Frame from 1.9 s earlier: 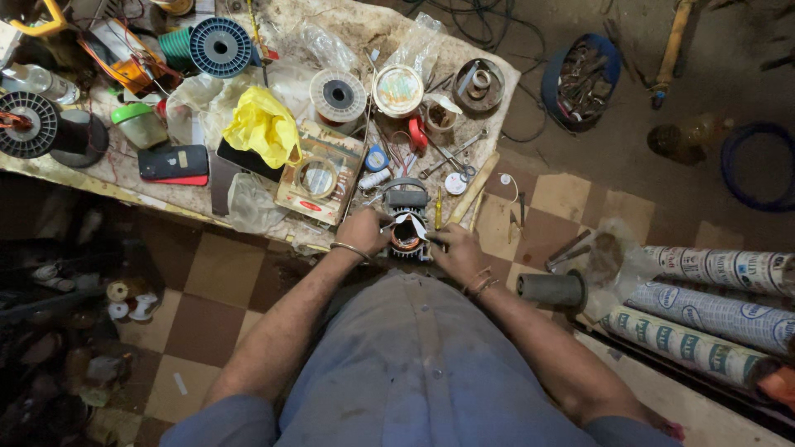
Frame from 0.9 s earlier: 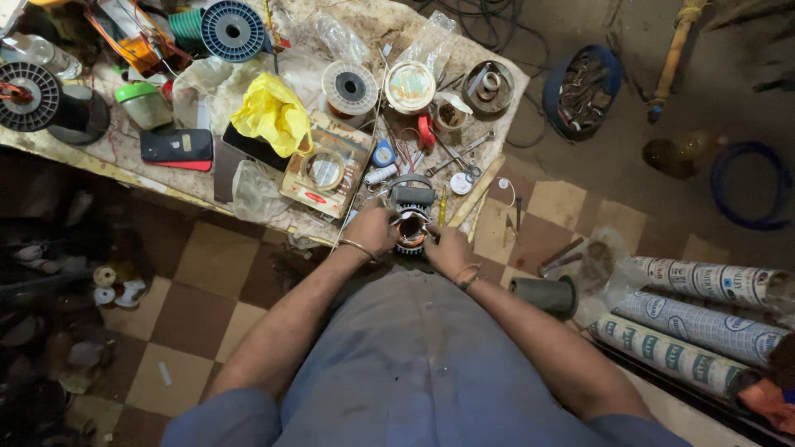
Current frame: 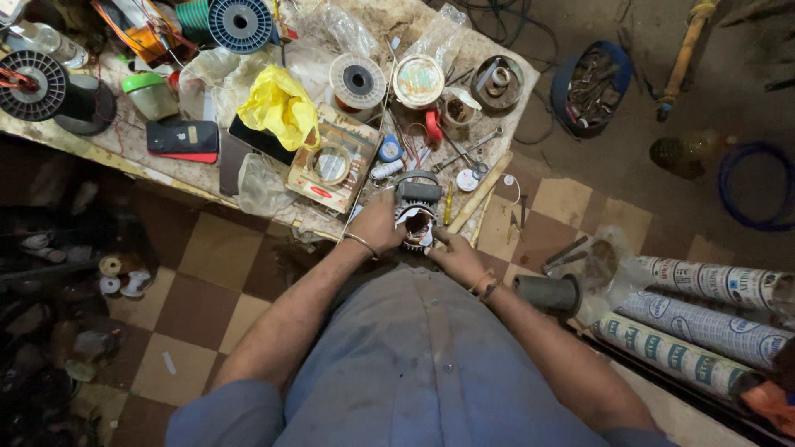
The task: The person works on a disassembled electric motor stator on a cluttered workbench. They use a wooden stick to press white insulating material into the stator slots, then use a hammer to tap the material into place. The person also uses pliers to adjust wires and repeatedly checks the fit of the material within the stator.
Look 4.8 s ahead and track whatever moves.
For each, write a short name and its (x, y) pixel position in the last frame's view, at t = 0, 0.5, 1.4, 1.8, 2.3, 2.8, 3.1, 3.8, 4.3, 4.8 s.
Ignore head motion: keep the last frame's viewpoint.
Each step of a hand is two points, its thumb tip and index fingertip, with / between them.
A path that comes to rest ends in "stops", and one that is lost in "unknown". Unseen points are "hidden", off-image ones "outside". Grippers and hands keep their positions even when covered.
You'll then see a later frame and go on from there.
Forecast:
left hand: (401, 225)/(389, 200) (398, 232)/(386, 202) (415, 252)/(417, 241) (417, 248)/(415, 234) (417, 247)/(414, 238) (413, 246)/(407, 240) (410, 244)/(404, 238) (413, 247)/(412, 239) stops
right hand: (429, 252)/(433, 230) (436, 246)/(427, 237) (436, 239)/(429, 231) (435, 235)/(422, 226) (442, 232)/(428, 229) (436, 239)/(424, 231) (431, 237)/(420, 229) (421, 234)/(420, 225) (434, 231)/(424, 221) (438, 235)/(422, 228)

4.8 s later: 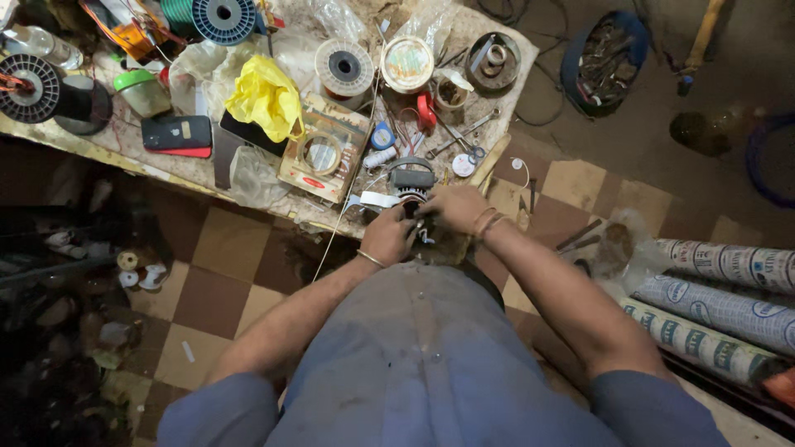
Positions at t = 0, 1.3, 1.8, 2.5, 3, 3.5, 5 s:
left hand: (416, 232)/(414, 226) (412, 201)/(407, 192) (405, 211)/(408, 197) (402, 215)/(403, 208) (405, 199)/(403, 194) (407, 202)/(400, 185) (363, 199)/(368, 175)
right hand: (437, 222)/(421, 215) (426, 208)/(431, 196) (422, 207)/(425, 200) (420, 199)/(425, 192) (415, 200)/(425, 200) (414, 204)/(422, 200) (413, 206)/(409, 194)

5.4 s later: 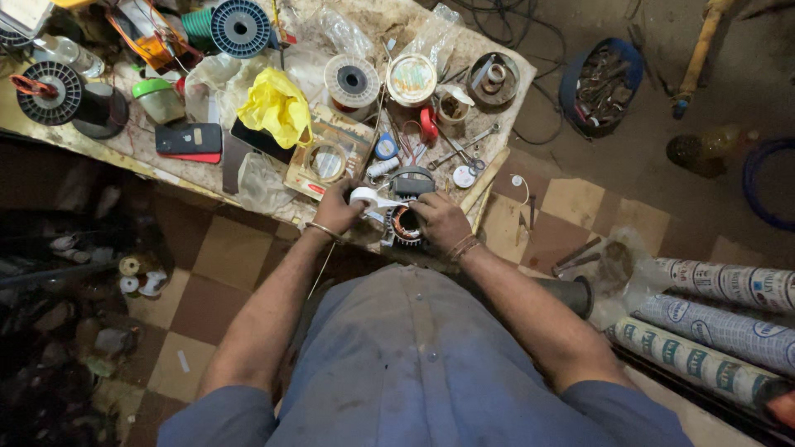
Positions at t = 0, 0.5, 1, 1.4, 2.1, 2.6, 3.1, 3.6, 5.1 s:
roll of white tape: (363, 199) (361, 203) (369, 211) hidden hidden hidden (379, 228) (378, 208) (367, 210)
metal scissors: (462, 153) (462, 153) (462, 153) (462, 153) (462, 153) (462, 153) (462, 153) (462, 153) (487, 207)
left hand: (365, 203)/(367, 189) (365, 208)/(370, 190) (381, 219)/(376, 209) (380, 207)/(375, 200) (388, 232)/(384, 225) (396, 231)/(390, 232) (394, 231)/(387, 219) (381, 214)/(379, 196) (378, 217)/(373, 213)
right hand: (416, 214)/(413, 205) (418, 213)/(413, 205) (418, 216)/(413, 205) (420, 220)/(412, 205) (419, 220)/(410, 208) (416, 215)/(409, 208) (414, 215)/(409, 207) (417, 219)/(413, 207) (491, 222)/(486, 229)

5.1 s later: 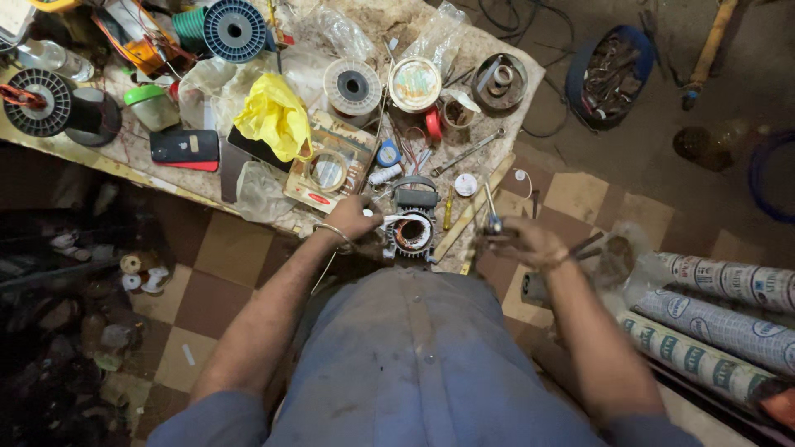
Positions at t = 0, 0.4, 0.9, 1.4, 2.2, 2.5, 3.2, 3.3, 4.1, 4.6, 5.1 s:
roll of white tape: (368, 212) (368, 212) hidden hidden hidden hidden hidden hidden (327, 167) stops
metal scissors: (492, 214) (446, 262) (400, 265) (383, 256) (383, 255) (380, 255) (377, 248) (374, 251) (443, 271) (453, 251) (469, 230)
left hand: (380, 219)/(374, 215) (377, 214)/(373, 214) (374, 216)/(370, 225) (369, 219)/(364, 222) (368, 228)/(367, 230) (366, 226)/(364, 229) (362, 221)/(361, 222) (352, 208)/(349, 209) (336, 177)/(339, 169) (403, 214)/(386, 205) (385, 207)/(388, 193)
right hand: (495, 225)/(490, 232) (444, 284)/(436, 283) (412, 292)/(412, 309) (382, 284)/(393, 298) (382, 281)/(389, 295) (378, 283)/(389, 294) (376, 278)/(392, 288) (376, 279)/(390, 289) (438, 288)/(440, 292) (448, 271)/(447, 277) (462, 240)/(466, 248)

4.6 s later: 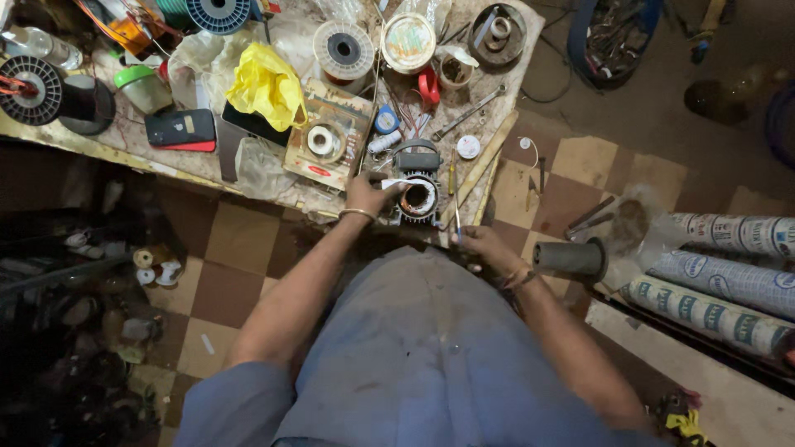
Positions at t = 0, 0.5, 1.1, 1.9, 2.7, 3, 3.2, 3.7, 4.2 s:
metal scissors: (457, 217) (473, 195) (466, 132) (458, 130) (458, 130) (458, 130) (458, 130) (458, 134) (472, 160)
left hand: (404, 184)/(387, 178) (386, 178)/(388, 164) (391, 175)/(389, 166) (391, 207)/(390, 200) (398, 211)/(394, 206) (387, 186)/(384, 181) (391, 174)/(390, 165) (397, 168)/(397, 161) (403, 164)/(401, 158)
right hand: (454, 238)/(454, 245) (467, 206)/(471, 214) (469, 143)/(477, 143) (429, 185)/(429, 174) (415, 202)/(419, 198) (427, 188)/(428, 177) (429, 180)/(428, 170) (449, 146)/(459, 147) (475, 152)/(466, 157)

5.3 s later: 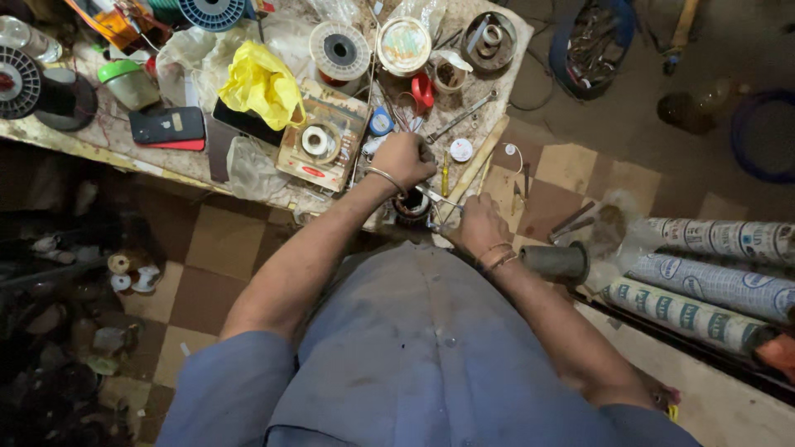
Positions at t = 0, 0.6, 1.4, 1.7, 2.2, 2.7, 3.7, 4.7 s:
metal scissors: (445, 201) (442, 201) (437, 196) (437, 191) (460, 153) (445, 138) stops
short scrap of white tape: hidden hidden (418, 173) (392, 167) (354, 157) (360, 168) (354, 184) hidden
left hand: (431, 166)/(425, 164) (426, 161)/(416, 156) (419, 156)/(413, 155) (411, 141)/(407, 140) (356, 149)/(350, 140) (365, 178)/(360, 175) (336, 186)/(358, 184) (270, 248)/(271, 244)
right hand: (441, 230)/(468, 210) (445, 226)/(465, 205) (444, 220)/(464, 197) (446, 208)/(463, 206) (462, 173)/(478, 170) (447, 166)/(451, 161) (384, 194)/(375, 172) (324, 143)/(338, 132)

